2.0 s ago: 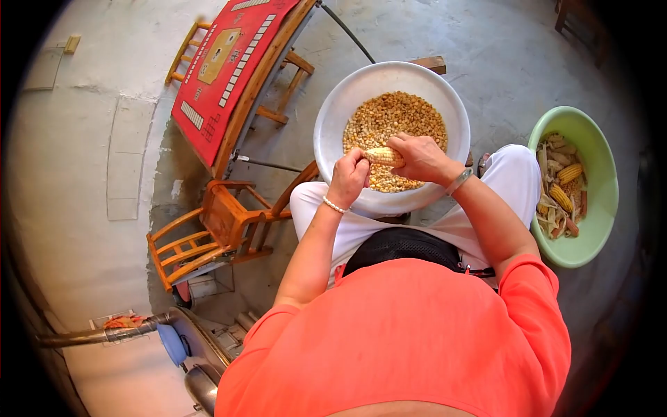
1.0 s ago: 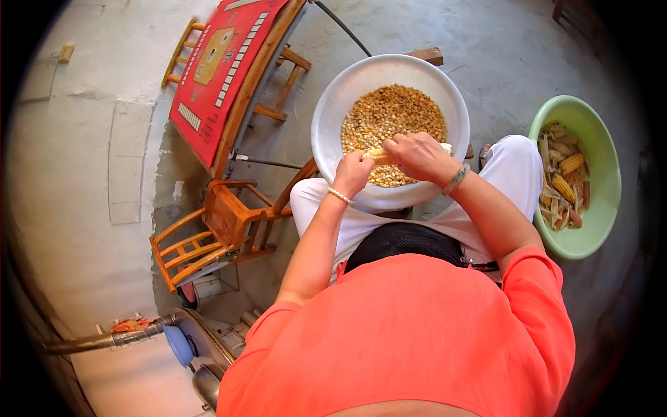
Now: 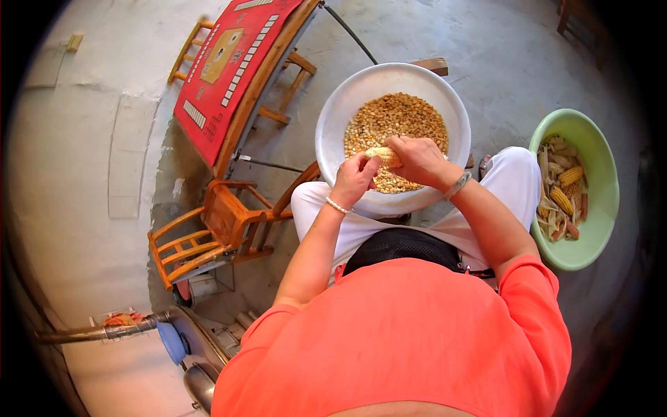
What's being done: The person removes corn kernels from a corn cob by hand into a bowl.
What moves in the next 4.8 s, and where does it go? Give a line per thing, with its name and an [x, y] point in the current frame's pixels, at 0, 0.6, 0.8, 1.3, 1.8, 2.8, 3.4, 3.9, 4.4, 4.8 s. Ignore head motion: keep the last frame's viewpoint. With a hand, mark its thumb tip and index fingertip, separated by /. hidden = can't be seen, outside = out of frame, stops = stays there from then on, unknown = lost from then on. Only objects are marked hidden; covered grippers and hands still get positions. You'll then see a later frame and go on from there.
left hand: [377, 157]/[375, 168] [364, 151]/[367, 165] [364, 152]/[367, 166] [367, 164]/[364, 154] [366, 168]/[367, 157] [366, 165]/[369, 154] [371, 163]/[370, 174] [369, 173]/[367, 179] [369, 164]/[372, 170] [370, 167]/[371, 175]
right hand: [394, 165]/[393, 148] [390, 183]/[386, 165] [390, 179]/[388, 164] [392, 177]/[392, 163] [395, 176]/[395, 163] [399, 167]/[397, 158] [398, 166]/[398, 158] [399, 166]/[397, 161] [402, 168]/[399, 158] [401, 161]/[399, 155]

